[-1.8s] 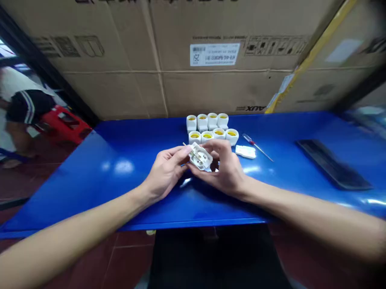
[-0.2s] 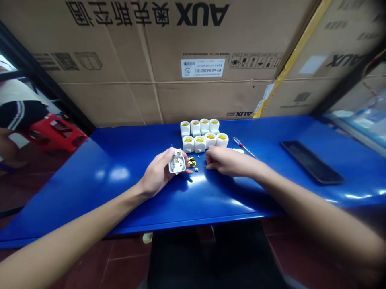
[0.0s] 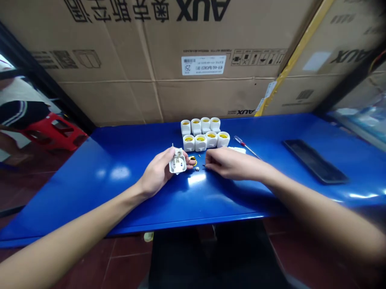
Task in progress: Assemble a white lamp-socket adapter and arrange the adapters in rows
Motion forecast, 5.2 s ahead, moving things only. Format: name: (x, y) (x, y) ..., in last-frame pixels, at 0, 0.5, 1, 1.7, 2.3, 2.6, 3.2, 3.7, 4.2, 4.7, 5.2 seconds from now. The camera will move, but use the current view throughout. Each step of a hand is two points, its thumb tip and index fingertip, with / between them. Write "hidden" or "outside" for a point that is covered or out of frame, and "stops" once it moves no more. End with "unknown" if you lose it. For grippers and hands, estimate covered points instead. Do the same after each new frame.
white lamp-socket adapter body: (178, 162) (181, 167) (178, 167) (176, 167) (177, 168) (176, 164) (176, 165) (173, 162) (172, 161) (170, 159) (166, 156)
flat metal plug prong: (204, 165) (200, 169) (202, 165) (201, 164) (203, 164) (203, 165) (202, 163) (201, 165) (199, 162) (197, 160) (195, 156)
small metal contact clip: (197, 169) (197, 169) (197, 169) (197, 169) (197, 169) (197, 169) (197, 169) (200, 166) (199, 163) (197, 160) (196, 156)
left hand: (180, 146)/(188, 156) (186, 151)/(191, 162) (185, 149)/(190, 162) (181, 151)/(189, 161) (181, 153)/(189, 160) (178, 150)/(187, 157) (178, 150)/(187, 156) (175, 149)/(181, 152) (174, 149)/(179, 150) (171, 146)/(180, 151) (168, 142)/(173, 145)
right hand: (208, 165)/(211, 170) (206, 170)/(205, 176) (207, 164)/(203, 167) (205, 162)/(202, 167) (207, 160)/(204, 166) (210, 161)/(204, 165) (206, 161)/(202, 166) (205, 165)/(200, 167) (201, 164)/(199, 166) (195, 170)/(192, 159) (196, 163)/(193, 153)

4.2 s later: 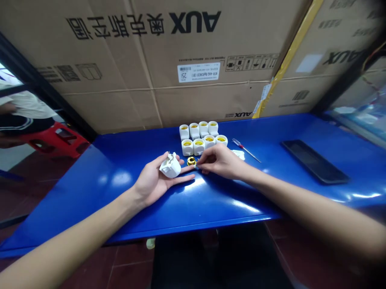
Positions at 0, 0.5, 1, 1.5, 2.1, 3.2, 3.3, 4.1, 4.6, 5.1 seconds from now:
white lamp-socket adapter body: (171, 166) (168, 164) (164, 162) (170, 165) (179, 169) (183, 180) (183, 181) (184, 187) (184, 189) (184, 191)
flat metal plug prong: (197, 167) (195, 164) (192, 161) (189, 160) (189, 158) (190, 157) (188, 160) (190, 171) (192, 174) (192, 176)
left hand: (172, 154)/(177, 156) (169, 151)/(178, 156) (166, 148)/(171, 151) (172, 151)/(179, 155) (183, 154)/(190, 163) (189, 163)/(195, 176) (189, 164)/(195, 178) (192, 168)/(196, 186) (191, 171)/(195, 189) (193, 172)/(196, 192)
right hand: (200, 168)/(197, 170) (193, 175)/(190, 163) (193, 167)/(191, 158) (193, 166)/(190, 161) (193, 162)/(188, 159) (193, 160)/(189, 157) (193, 163)/(189, 162) (195, 171)/(193, 176) (195, 172)/(193, 177) (201, 170)/(195, 181)

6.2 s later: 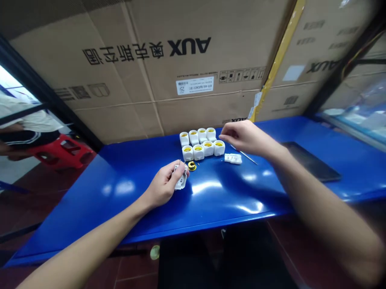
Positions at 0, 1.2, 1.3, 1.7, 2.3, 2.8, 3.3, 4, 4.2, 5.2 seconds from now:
white lamp-socket adapter body: (180, 177) (172, 164) (172, 164) (172, 165) (183, 163) (186, 162) (188, 161) (189, 163) (188, 162) (185, 159)
white plastic cover plate: (233, 159) hidden hidden (193, 165) (194, 159) (197, 154) (188, 162) (189, 164) (188, 164) (184, 159)
left hand: (184, 165)/(187, 177) (169, 151)/(180, 156) (169, 150)/(181, 155) (170, 150)/(178, 157) (177, 153)/(182, 158) (180, 156)/(184, 159) (183, 159)/(186, 160) (185, 163)/(187, 159) (187, 166)/(185, 159) (183, 166)/(181, 159)

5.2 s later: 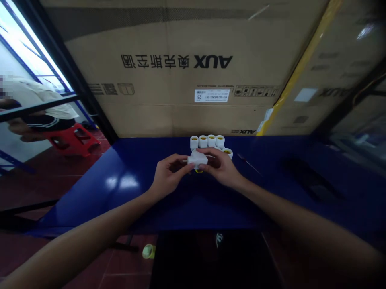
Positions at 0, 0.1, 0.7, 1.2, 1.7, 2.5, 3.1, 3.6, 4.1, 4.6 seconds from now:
white lamp-socket adapter body: (197, 160) (196, 158) (204, 150) (215, 149) (212, 149) (194, 142) (200, 147) (204, 149) (205, 150) (191, 147)
white plastic cover plate: (198, 159) (197, 158) (205, 150) (216, 150) (213, 150) hidden hidden hidden hidden hidden
yellow threaded socket insert: (198, 170) (198, 170) (198, 170) (198, 170) (198, 170) (200, 169) (216, 150) (213, 152) (206, 152) (191, 149)
flat metal plug prong: hidden hidden hidden hidden hidden (188, 128) (198, 134) (196, 134) (194, 135) (192, 135)
left hand: (195, 166)/(193, 160) (194, 162)/(192, 158) (205, 156)/(200, 153) (217, 148)/(212, 148) (213, 151)/(207, 146) (189, 132)/(195, 133) (197, 139)/(203, 137) (203, 144)/(205, 139) (203, 145)/(207, 140) (188, 137)/(197, 136)
right hand: (199, 168)/(197, 153) (198, 166)/(196, 149) (206, 157)/(205, 147) (214, 143)/(214, 151) (220, 139)/(211, 145) (200, 173)/(198, 166) (213, 156)/(216, 140) (213, 158)/(208, 147) (210, 161)/(206, 152) (212, 164)/(210, 165)

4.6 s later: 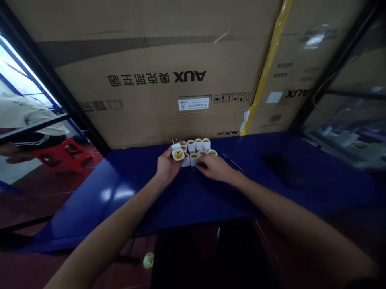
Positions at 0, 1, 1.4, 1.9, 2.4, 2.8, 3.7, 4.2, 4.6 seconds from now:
white lamp-socket adapter body: (178, 153) (194, 180) stops
yellow threaded socket insert: (178, 154) (193, 181) stops
red-handled screwdriver: (233, 161) (226, 160) (231, 157) (203, 152) (204, 151) (207, 152) (203, 152) stops
flat metal plug prong: (177, 141) (204, 175) (203, 179) stops
left hand: (174, 144)/(182, 142) (194, 191)/(202, 171) (193, 192)/(200, 170) (179, 175)/(183, 171) (183, 167)/(182, 169) (188, 167)/(189, 167) stops
right hand: (198, 165)/(197, 166) (220, 158)/(223, 153) (225, 153)/(222, 146) (204, 145)/(208, 137) (205, 144)/(210, 136) (210, 144)/(213, 134) (204, 148)/(212, 139) (203, 150)/(209, 138) (208, 147)/(209, 136)

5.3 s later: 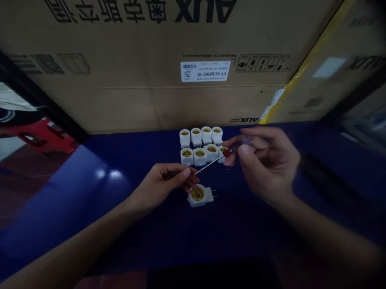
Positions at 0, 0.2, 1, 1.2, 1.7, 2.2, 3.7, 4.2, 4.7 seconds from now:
red-handled screwdriver: (224, 155) (226, 157) (213, 187) (213, 189) (207, 188) (206, 187) (201, 185) (200, 181) (200, 181)
tiny screw: (194, 175) (198, 178) (197, 190) (197, 190) (196, 190) (195, 193) hidden hidden hidden
left hand: (193, 169)/(198, 174) (187, 168)/(190, 169) (198, 210)/(202, 191) (198, 210)/(201, 192) (201, 211)/(198, 194) (201, 212)/(198, 195) (201, 210)/(202, 191) (199, 210)/(200, 197) (201, 210)/(201, 197)
right hand: (239, 151)/(245, 132) (242, 152)/(247, 133) (221, 187)/(218, 172) (219, 192)/(215, 179) (219, 194)/(209, 186) (218, 192)/(208, 184) (200, 189)/(206, 179) (203, 181)/(206, 176) (207, 185)/(206, 173)

